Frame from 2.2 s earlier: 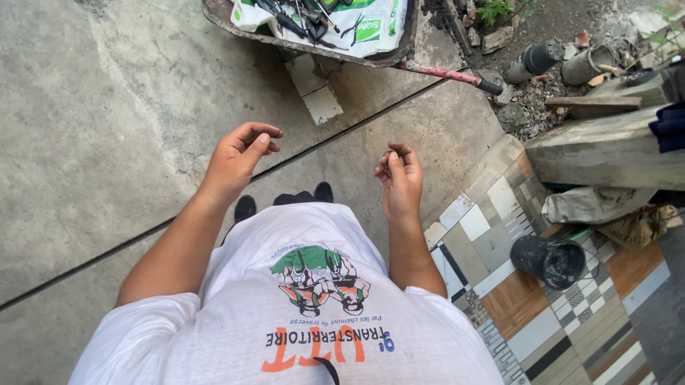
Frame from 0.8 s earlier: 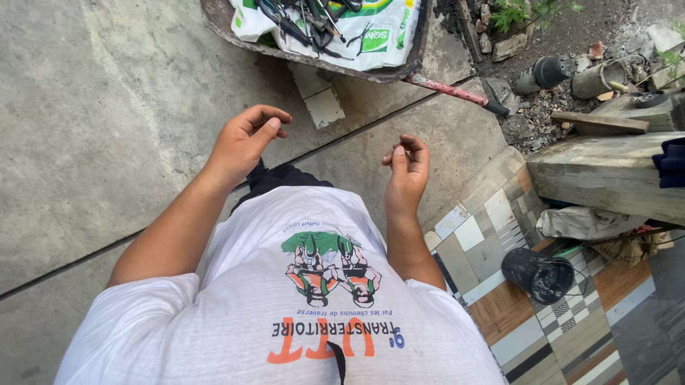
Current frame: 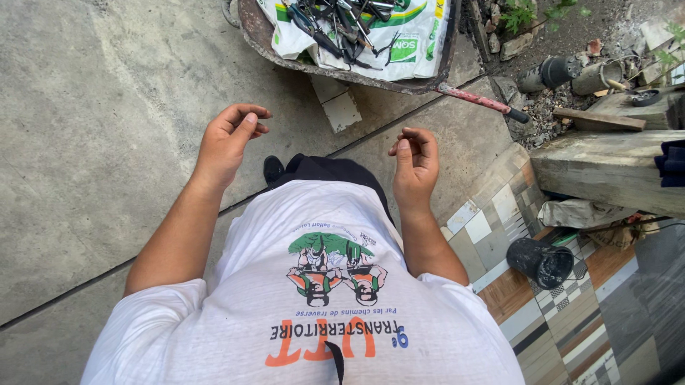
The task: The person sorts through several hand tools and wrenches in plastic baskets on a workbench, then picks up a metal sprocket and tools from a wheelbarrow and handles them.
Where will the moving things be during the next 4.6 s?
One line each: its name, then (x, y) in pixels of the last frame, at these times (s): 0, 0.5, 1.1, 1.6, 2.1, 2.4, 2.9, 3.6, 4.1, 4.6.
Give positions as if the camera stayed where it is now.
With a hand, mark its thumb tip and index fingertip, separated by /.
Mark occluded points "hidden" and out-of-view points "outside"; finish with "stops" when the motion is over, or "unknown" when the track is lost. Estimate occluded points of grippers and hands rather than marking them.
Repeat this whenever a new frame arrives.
long silver double-ended ring wrench: hidden hidden hidden hidden hidden outside (281, 42) (298, 250) (304, 291) (244, 311)
left hand: (253, 116)/(264, 113) (255, 85)/(265, 85) (303, 12)/(304, 19) (291, 25)/(293, 35) (285, 35)/(281, 43) (286, 54)/(284, 63) (259, 80)/(255, 73) (290, 274)/(281, 267) (301, 319)/(289, 312) (256, 339)/(246, 330)
right hand: (403, 142)/(405, 132) (387, 107)/(385, 101) (350, 19)/(350, 20) outside (346, 10)/(347, 9) (346, 14)/(352, 20) (322, 65)/(321, 60) (328, 220)/(323, 212) (299, 237)/(301, 237) (206, 268)/(206, 270)

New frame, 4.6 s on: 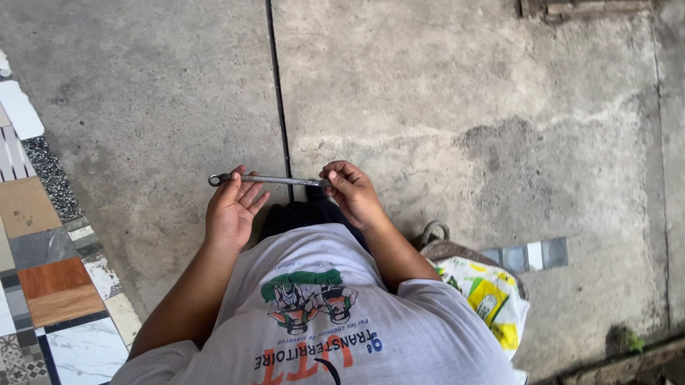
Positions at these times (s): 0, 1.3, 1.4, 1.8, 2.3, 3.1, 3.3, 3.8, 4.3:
long silver double-ended ring wrench: (271, 180) (162, 126) (129, 138) (47, 189) outside outside outside outside outside
left hand: (234, 176)/(243, 168) (102, 141)/(127, 122) (69, 157)/(96, 134) outside/(10, 194) outside outside outside outside outside
right hand: (332, 173)/(327, 170) (215, 107)/(199, 115) (183, 118)/(169, 126) (89, 159)/(87, 168) (27, 150)/(31, 165) outside outside outside outside

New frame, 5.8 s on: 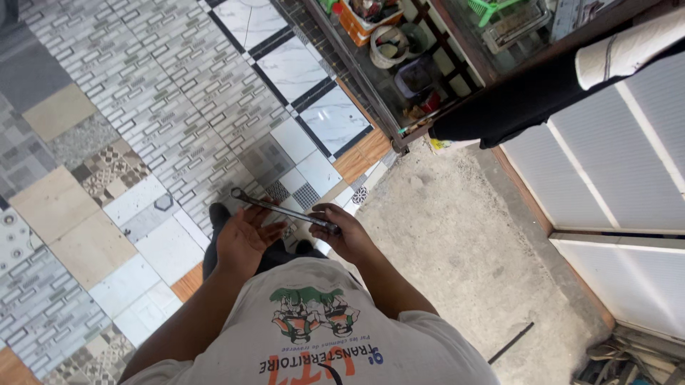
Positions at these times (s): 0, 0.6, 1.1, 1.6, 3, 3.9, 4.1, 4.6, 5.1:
long silver double-ended ring wrench: (286, 212) (200, 114) (165, 79) (197, 25) outside outside outside outside outside
left hand: (238, 208)/(266, 201) (150, 93)/(188, 98) (124, 60)/(157, 65) (150, 10)/(181, 17) outside outside outside outside outside
right hand: (330, 209)/(315, 208) (245, 123)/(237, 125) (210, 86)/(202, 91) (247, 26)/(237, 34) outside outside outside outside outside

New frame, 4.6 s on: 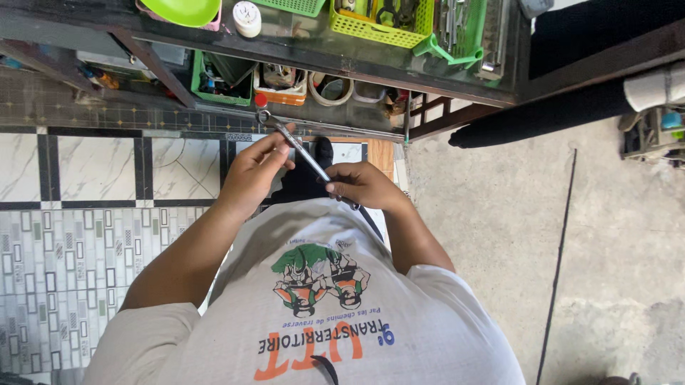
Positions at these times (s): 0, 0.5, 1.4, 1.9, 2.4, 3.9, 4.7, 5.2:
long silver double-ended ring wrench: (307, 157) (360, 35) outside outside outside outside outside outside
left hand: (285, 152)/(293, 137) (335, 40)/(330, 15) (372, 13)/(374, 12) (361, 20)/(366, 22) (359, 19)/(362, 22) (355, 21)/(359, 24) (355, 24)/(359, 28) (358, 24)/(362, 29)
right hand: (328, 188)/(324, 183) (366, 78)/(362, 78) outside outside (384, 3)/outside (377, 3)/(381, 3) outside outside

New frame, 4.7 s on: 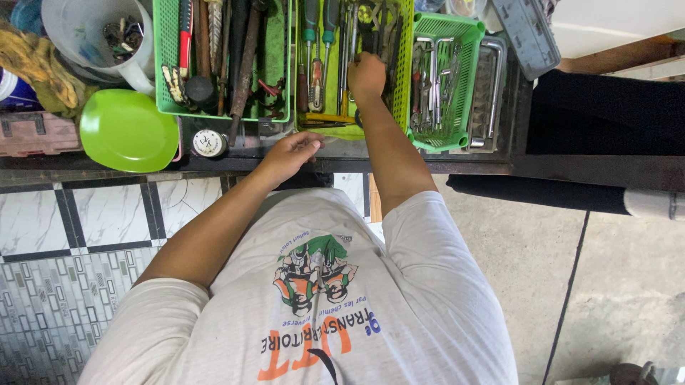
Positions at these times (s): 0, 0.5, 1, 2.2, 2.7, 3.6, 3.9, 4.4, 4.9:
left hand: (317, 145)/(324, 141) (320, 146)/(327, 143) (314, 145)/(320, 144) (316, 195)/(330, 196) (387, 315)/(397, 354) outside outside outside outside
right hand: (351, 64)/(357, 60) (357, 73)/(373, 55) (357, 78)/(369, 56) (358, 217)/(370, 209) (400, 333)/(396, 286) outside outside outside outside

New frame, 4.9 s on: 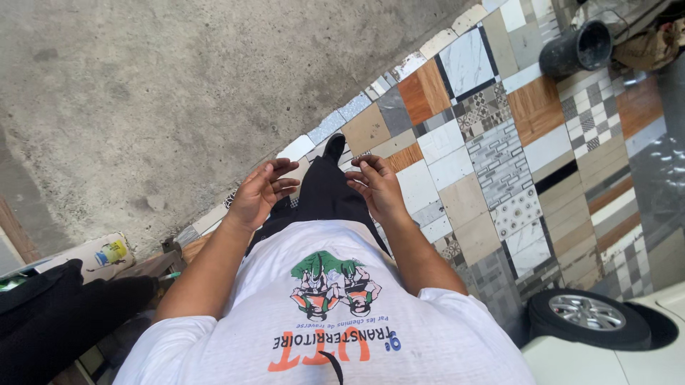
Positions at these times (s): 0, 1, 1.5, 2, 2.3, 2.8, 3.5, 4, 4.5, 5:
left hand: (268, 165)/(286, 161) outside outside outside outside outside outside outside outside outside
right hand: (366, 164)/(362, 160) (458, 17)/(452, 17) outside outside outside outside outside outside outside outside

